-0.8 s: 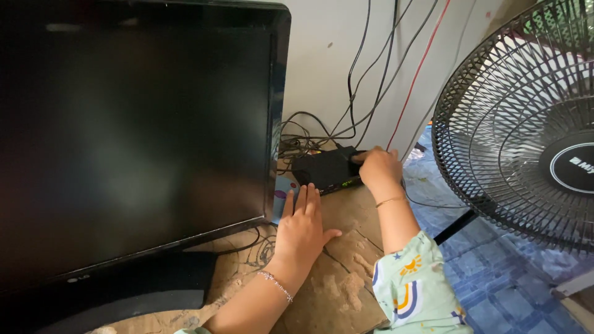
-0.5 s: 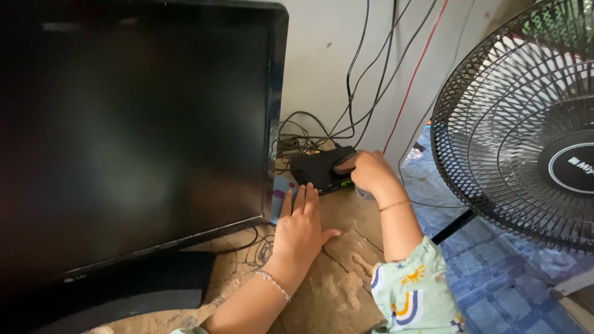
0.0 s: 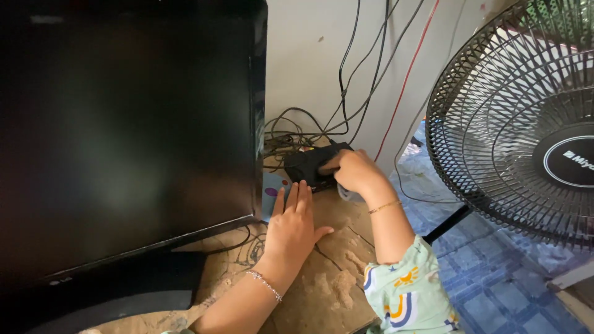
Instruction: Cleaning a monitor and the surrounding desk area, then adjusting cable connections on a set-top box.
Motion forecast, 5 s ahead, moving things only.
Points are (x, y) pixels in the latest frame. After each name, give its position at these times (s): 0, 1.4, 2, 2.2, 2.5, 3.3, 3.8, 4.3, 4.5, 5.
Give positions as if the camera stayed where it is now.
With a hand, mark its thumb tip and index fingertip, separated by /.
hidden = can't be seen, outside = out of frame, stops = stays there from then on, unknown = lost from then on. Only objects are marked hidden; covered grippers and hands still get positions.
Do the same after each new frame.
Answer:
dark grey cleaning cloth: (344, 188) (359, 199) (348, 192) (350, 190) (351, 190) (351, 192) (347, 195) (353, 194) (358, 194) (359, 197)
left hand: (331, 228)/(306, 186) (306, 201)/(319, 174) (305, 201)/(319, 173) (305, 201)/(319, 173) (305, 202)/(318, 174) (306, 201)/(318, 173) (312, 203)/(312, 176) stops
right hand: (345, 170)/(329, 166) (345, 187)/(340, 182) (336, 167)/(326, 162) (345, 158)/(331, 155) (345, 157)/(334, 154) (345, 162)/(330, 159) (331, 166)/(318, 160) (342, 161)/(332, 158) (348, 172)/(332, 166) (343, 175)/(331, 171)

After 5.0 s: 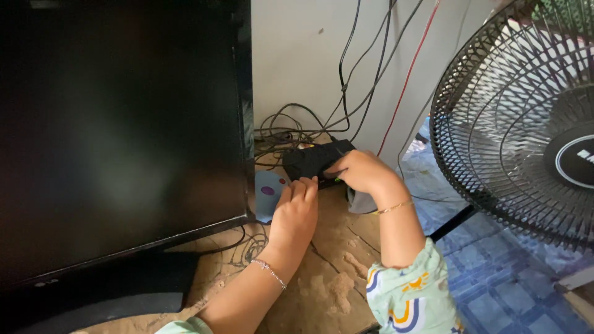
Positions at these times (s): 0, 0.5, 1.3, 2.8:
dark grey cleaning cloth: (358, 198) (357, 197) (368, 163) (362, 196)
right hand: (342, 174)/(330, 170) (348, 169)/(332, 165) (337, 162)/(325, 147) (360, 166)/(345, 160)

